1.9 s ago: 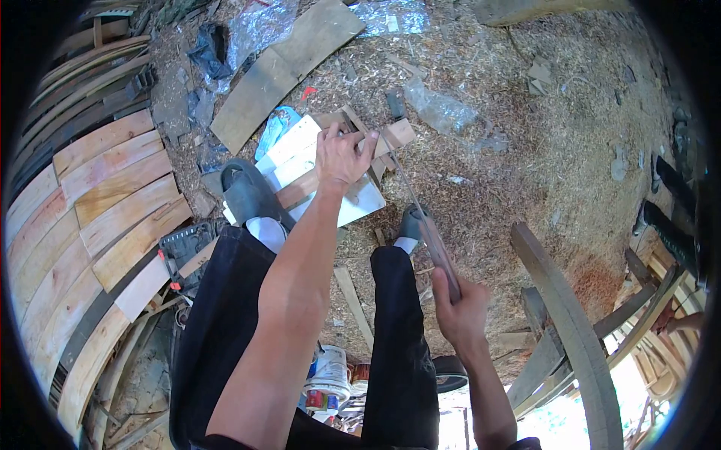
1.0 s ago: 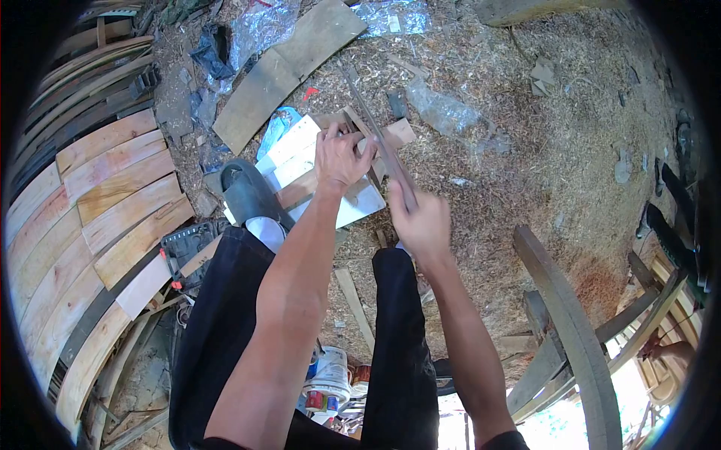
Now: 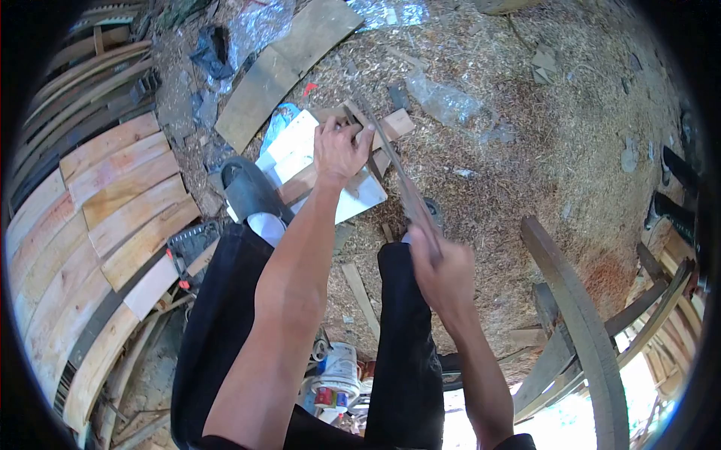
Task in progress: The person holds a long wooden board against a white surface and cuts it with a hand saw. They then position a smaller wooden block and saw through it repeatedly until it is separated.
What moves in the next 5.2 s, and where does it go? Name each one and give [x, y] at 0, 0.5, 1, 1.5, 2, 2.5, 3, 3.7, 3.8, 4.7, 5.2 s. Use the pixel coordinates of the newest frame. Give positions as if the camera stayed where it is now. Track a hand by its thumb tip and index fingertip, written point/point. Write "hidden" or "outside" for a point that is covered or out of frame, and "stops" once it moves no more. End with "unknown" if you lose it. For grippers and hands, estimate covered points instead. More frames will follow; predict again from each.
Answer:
hand saw with wooden handle: [404, 180] [370, 119] [383, 148] [401, 174] [417, 198] [401, 168] [367, 116] [377, 129] [397, 172] [394, 163] [424, 217]
right hand: [414, 232]/[421, 250] [383, 150]/[398, 181] [398, 188]/[411, 215] [411, 223]/[419, 239] [432, 249]/[441, 279] [418, 217]/[426, 239] [381, 151]/[391, 172] [393, 171]/[409, 197] [412, 217]/[420, 236] [409, 208]/[418, 232] [432, 262]/[439, 288]

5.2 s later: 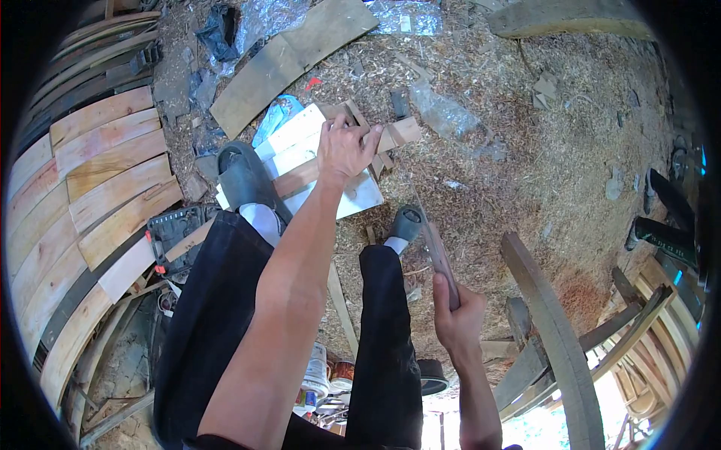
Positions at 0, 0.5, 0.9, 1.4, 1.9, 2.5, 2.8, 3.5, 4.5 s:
hand saw with wooden handle: [427, 224] [399, 154] [391, 132] [420, 209] [413, 185] [392, 141] [416, 195] [397, 151] [420, 198]
right hand: [433, 267]/[434, 293] [408, 200]/[413, 224] [402, 173]/[410, 197] [432, 260]/[435, 282] [423, 233]/[427, 262] [402, 181]/[406, 198] [426, 242]/[431, 267] [408, 193]/[413, 213] [430, 248]/[432, 274]

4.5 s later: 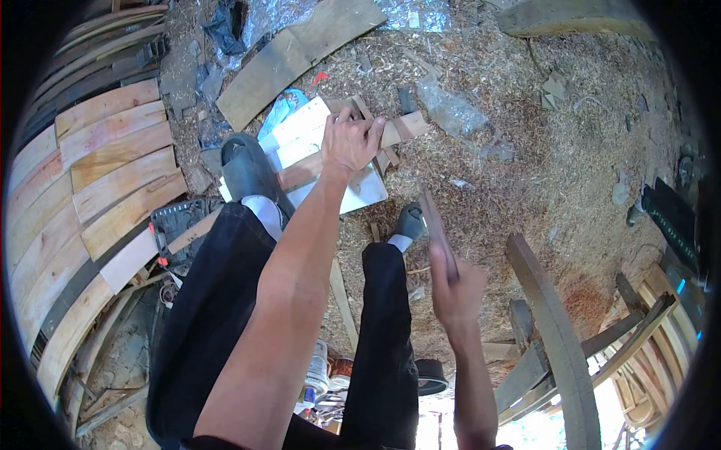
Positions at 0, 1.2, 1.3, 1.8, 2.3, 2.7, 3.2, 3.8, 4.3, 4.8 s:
hand saw with wooden handle: [425, 193] [390, 116] [408, 162] [388, 112] [402, 144] [427, 200] [392, 114] [387, 106] [423, 195] [420, 186]
right hand: [433, 245]/[435, 272] [398, 149]/[404, 171] [415, 204]/[417, 225] [397, 144]/[408, 172] [411, 187]/[416, 211] [434, 247]/[436, 277] [400, 150]/[406, 171] [394, 145]/[402, 168] [430, 245]/[434, 265] [432, 237]/[433, 254]

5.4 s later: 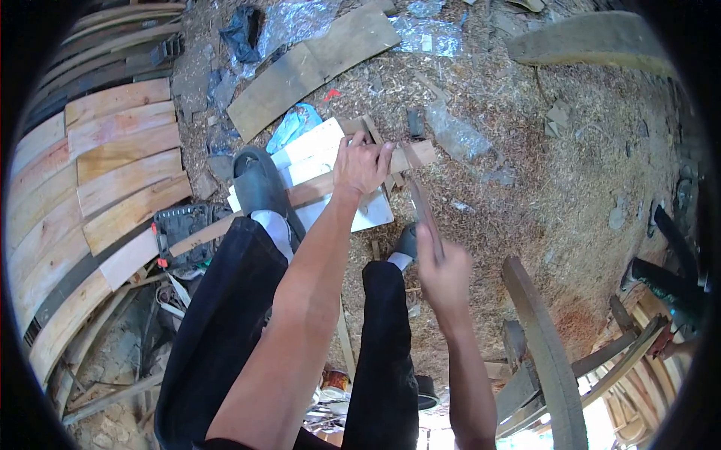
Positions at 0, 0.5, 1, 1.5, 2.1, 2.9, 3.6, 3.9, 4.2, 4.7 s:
hand saw with wooden handle: [412, 184] [404, 142] [427, 221] [420, 204] [403, 140] [429, 222] [433, 238] [399, 135] [429, 222] [408, 155]
right hand: [419, 230]/[424, 258] [408, 171]/[411, 194] [431, 269]/[430, 279] [427, 251]/[429, 276] [406, 174]/[409, 196] [433, 275]/[431, 294] [439, 287]/[439, 312] [404, 172]/[407, 193] [434, 276]/[435, 293] [417, 198]/[422, 224]

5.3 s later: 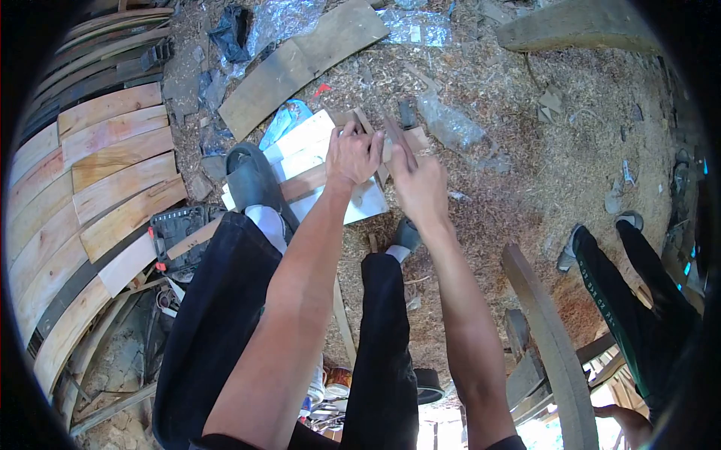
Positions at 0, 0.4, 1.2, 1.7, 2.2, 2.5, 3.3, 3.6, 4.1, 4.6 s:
hand saw with wooden handle: [389, 118] [421, 203] [397, 138] [426, 220] [417, 196] [406, 161] [422, 211] [411, 168] [390, 122] [404, 158]
right hand: [395, 154]/[401, 179] [427, 252]/[431, 277] [403, 173]/[409, 199] [435, 272]/[438, 299] [423, 243]/[426, 269] [415, 201]/[420, 230] [429, 258]/[432, 284] [423, 205]/[425, 241] [396, 144]/[404, 173] [412, 192]/[418, 222]

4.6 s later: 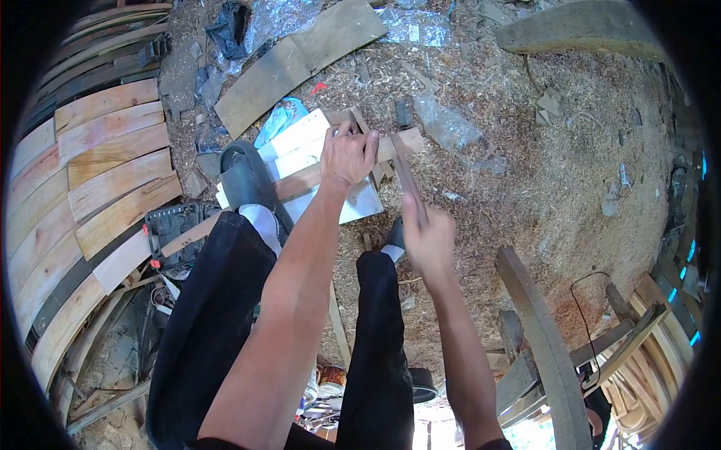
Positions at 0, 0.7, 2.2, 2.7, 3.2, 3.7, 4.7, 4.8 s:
hand saw with wooden handle: [399, 160] [396, 147] [383, 119] [399, 155] [425, 231] [412, 189] [413, 200] [403, 170]
right hand: [406, 195]/[412, 225] [403, 194]/[405, 211] [388, 139]/[397, 167] [406, 194]/[407, 218] [432, 282]/[435, 308] [417, 235]/[419, 260] [423, 244]/[425, 275] [411, 212]/[413, 246]

